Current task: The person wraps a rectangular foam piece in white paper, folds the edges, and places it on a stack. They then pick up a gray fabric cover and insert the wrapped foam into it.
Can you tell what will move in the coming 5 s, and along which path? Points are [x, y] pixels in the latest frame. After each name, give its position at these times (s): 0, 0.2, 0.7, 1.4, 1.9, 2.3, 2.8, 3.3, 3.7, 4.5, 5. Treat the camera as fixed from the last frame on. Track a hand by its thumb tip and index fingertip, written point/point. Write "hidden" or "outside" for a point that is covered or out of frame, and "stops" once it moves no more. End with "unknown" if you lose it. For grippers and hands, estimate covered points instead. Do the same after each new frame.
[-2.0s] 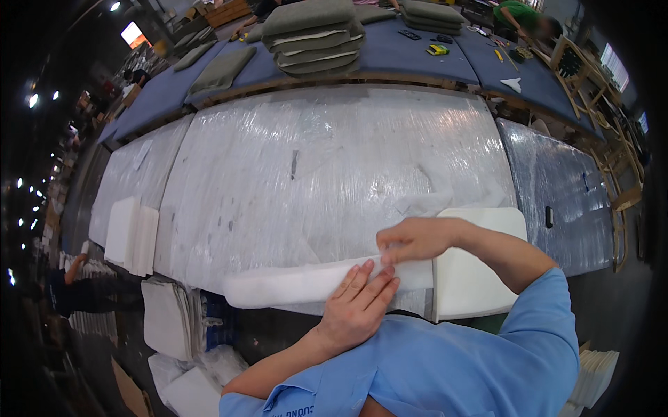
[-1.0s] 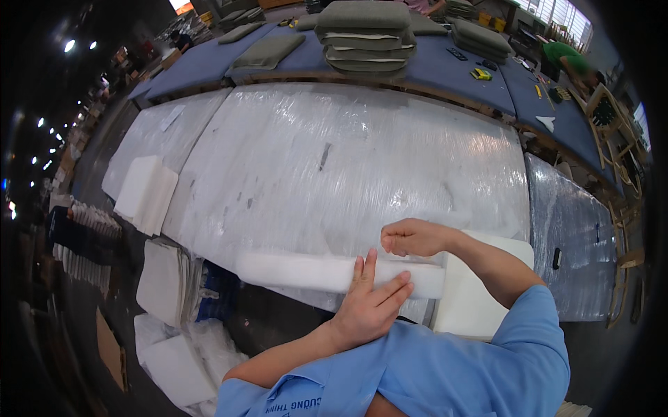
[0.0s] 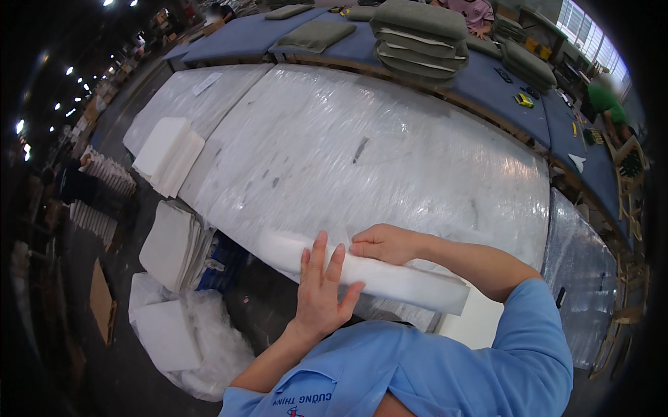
foam cushion wrapped in white batting: [360, 274] [364, 276] [365, 281] [365, 274] [348, 267] [327, 278] [308, 244] [325, 248] [328, 244] [325, 243] [326, 236]
left hand: [358, 285]/[337, 245] [334, 275]/[301, 234] [338, 275]/[296, 222] [387, 284]/[383, 250] [336, 279]/[314, 238] [307, 273]/[307, 246] [287, 234]/[301, 219] [322, 263]/[334, 236] [356, 276]/[354, 248] [356, 257]/[344, 261] [350, 293]/[357, 272]
right hand: [353, 252]/[365, 259] [364, 247]/[372, 253] [326, 253]/[337, 255] [413, 252]/[412, 255] [398, 286]/[403, 252] [348, 309]/[362, 276] [381, 297]/[389, 272] [377, 296]/[389, 268] [362, 279]/[365, 260] [369, 270]/[372, 270] [358, 263]/[369, 264]

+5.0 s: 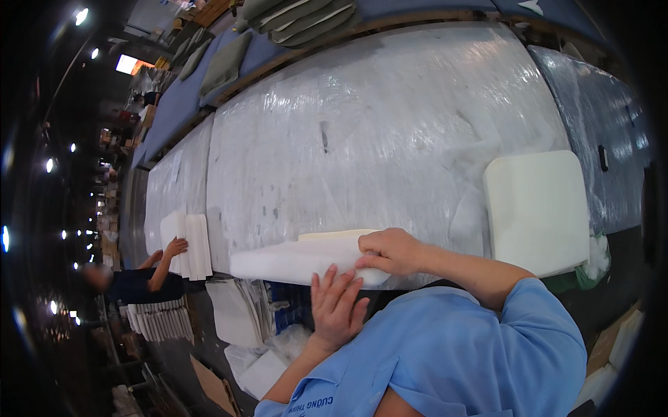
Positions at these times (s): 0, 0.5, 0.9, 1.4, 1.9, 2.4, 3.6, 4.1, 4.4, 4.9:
foam cushion wrapped in white batting: [313, 259] [314, 260] [318, 261] [316, 262] [317, 264] [316, 265] [332, 258] [332, 254] stops
left hand: [364, 296]/[358, 276] [377, 285]/[366, 261] [381, 294]/[372, 273] [383, 294]/[373, 273] [384, 297]/[372, 277] [386, 290]/[370, 272] [383, 282]/[384, 263] [383, 271]/[377, 266] [378, 260]/[373, 259] [385, 263]/[375, 255]
right hand: [358, 264]/[374, 255] [359, 253]/[369, 260] [364, 246]/[372, 250] [344, 271]/[359, 269] [358, 245]/[363, 251] [354, 238]/[360, 244] [392, 277]/[393, 266] [389, 265]/[392, 255] [383, 257]/[388, 249] [375, 257]/[379, 253]

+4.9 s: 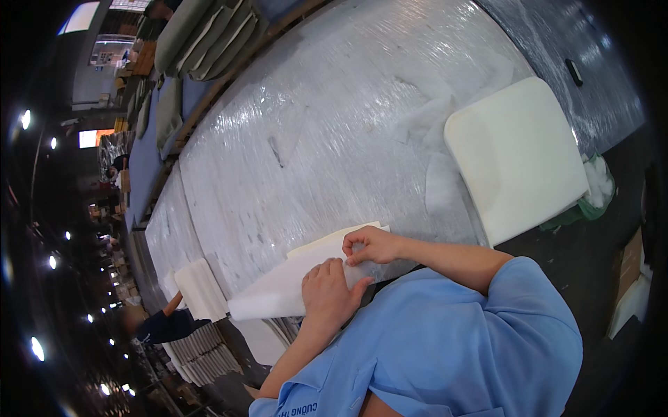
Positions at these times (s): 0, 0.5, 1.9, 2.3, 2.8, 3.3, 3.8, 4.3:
foam cushion wrapped in white batting: [305, 273] [307, 276] [321, 280] [333, 262] [367, 248] [362, 244] [340, 263] [313, 278]
tuft of white batting scraps: hidden hidden hidden [555, 253] [609, 160] [577, 174] hidden hidden
left hand: [354, 271]/[343, 266] [348, 269]/[342, 277] [352, 248]/[350, 241] [339, 238]/[328, 232] [339, 245]/[330, 243] [344, 256]/[333, 255] [344, 252]/[338, 260] [349, 242]/[342, 252]
right hand: [348, 264]/[352, 258] [366, 261]/[356, 253] [424, 216]/[420, 211] [569, 247]/[566, 242] [609, 165]/[613, 161] [582, 175]/[580, 173] [587, 173]/[584, 168] [472, 209]/[469, 214]

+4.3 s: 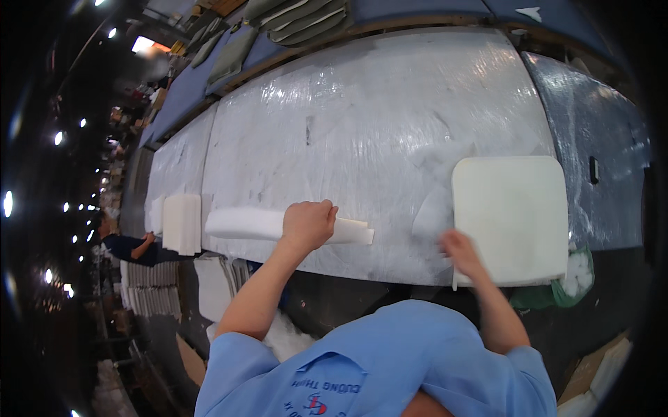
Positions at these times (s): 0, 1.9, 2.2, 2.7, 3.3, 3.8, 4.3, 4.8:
foam cushion wrapped in white batting: [292, 225] [287, 232] [268, 236] [249, 239] [217, 247] [223, 245] [223, 243] [217, 248]
left hand: [334, 209]/[324, 216] [332, 250]/[333, 223] [341, 239]/[336, 207] [269, 245]/[260, 226] [237, 256]/[221, 240] [234, 256]/[219, 239] [218, 257]/[228, 244] [209, 243]/[231, 226]
right hand: [446, 238]/[442, 242] [348, 235]/[333, 240] [359, 240]/[345, 241] [337, 203]/[334, 224] [227, 234]/[241, 232] [230, 248]/[239, 240] [229, 230]/[242, 227] [237, 269]/[241, 237]

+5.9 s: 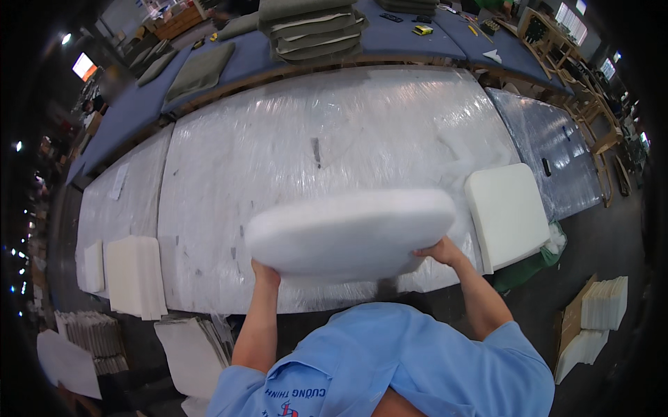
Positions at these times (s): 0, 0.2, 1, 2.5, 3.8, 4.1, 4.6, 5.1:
foam cushion wrapped in white batting: [352, 236] [357, 236] [367, 259] stops
gray fabric cover: [191, 358] [191, 358] [191, 358] [183, 357] outside outside outside outside
left hand: [255, 235]/[266, 226] [262, 242]/[282, 236] [306, 378]/[310, 374] [263, 416]/[268, 413] outside [203, 412]/[207, 410] outside/[419, 416] outside
right hand: [413, 252]/[411, 237] [421, 238]/[418, 227] [347, 293]/[345, 291] [200, 326]/[202, 324] [199, 388]/[194, 387] [236, 416]/[234, 416] outside outside

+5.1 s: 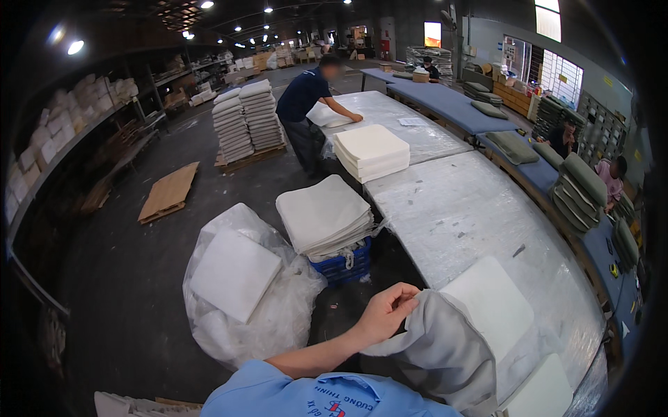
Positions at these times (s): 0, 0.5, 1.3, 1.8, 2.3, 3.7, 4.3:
gray fabric cover: [440, 349] [444, 361] [465, 275] [392, 336] [421, 299] [474, 361] [480, 383]
left hand: [415, 302]/[420, 297] [416, 321]/[421, 315] [439, 323]/[443, 298] [349, 315]/[342, 315] [407, 329]/[412, 336] [459, 414]/[483, 400] [460, 320]/[462, 316]
right hand: [396, 333]/[415, 316] [409, 358]/[425, 335] [433, 257]/[435, 248] [468, 317]/[464, 331] [480, 294]/[460, 295] [450, 318]/[447, 314] [465, 346]/[463, 343]

